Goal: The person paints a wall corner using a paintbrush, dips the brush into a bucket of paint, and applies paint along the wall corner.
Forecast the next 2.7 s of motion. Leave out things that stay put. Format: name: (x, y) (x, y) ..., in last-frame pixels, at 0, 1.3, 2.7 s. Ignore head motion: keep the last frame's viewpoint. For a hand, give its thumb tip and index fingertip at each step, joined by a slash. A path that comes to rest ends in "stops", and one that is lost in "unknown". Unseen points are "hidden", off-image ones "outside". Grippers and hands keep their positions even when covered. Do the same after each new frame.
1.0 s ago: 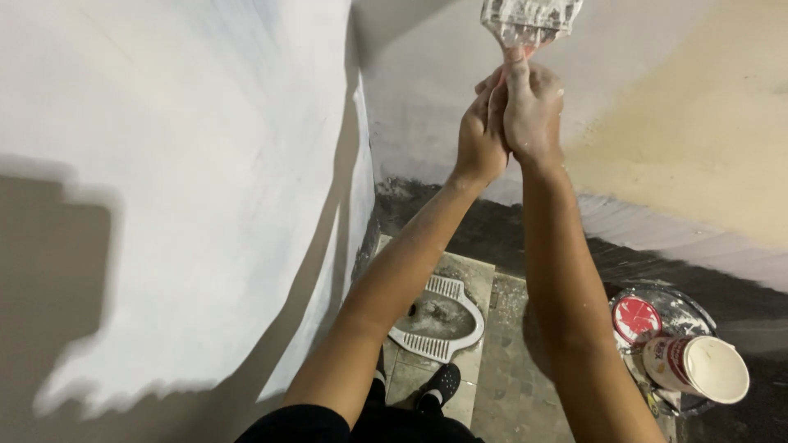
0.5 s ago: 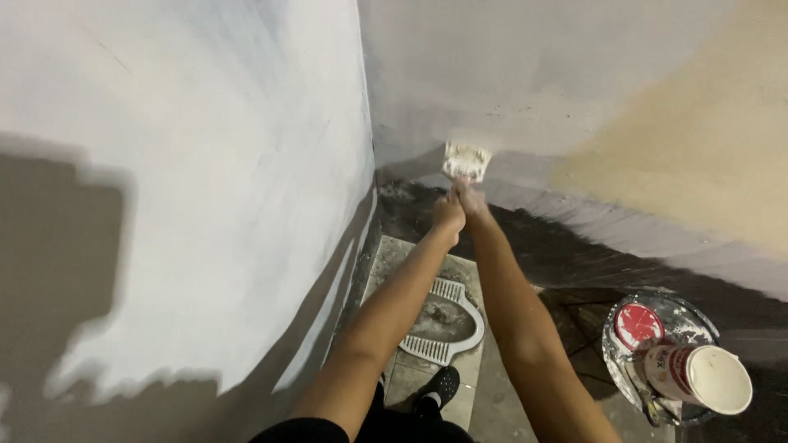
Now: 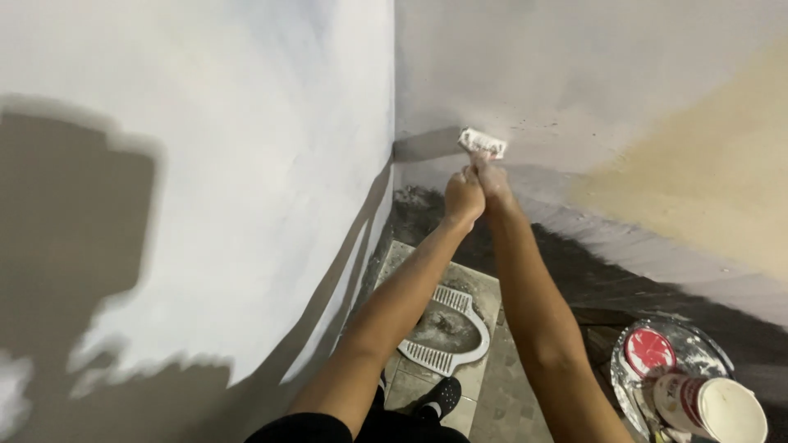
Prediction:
wide paintbrush with orange handle: (481, 148) (466, 184) (434, 86)
left hand: (469, 166)/(478, 174) (455, 199)/(463, 207) (417, 125)/(429, 128)
right hand: (473, 156)/(467, 170) (455, 186)/(455, 198) (426, 100)/(416, 135)

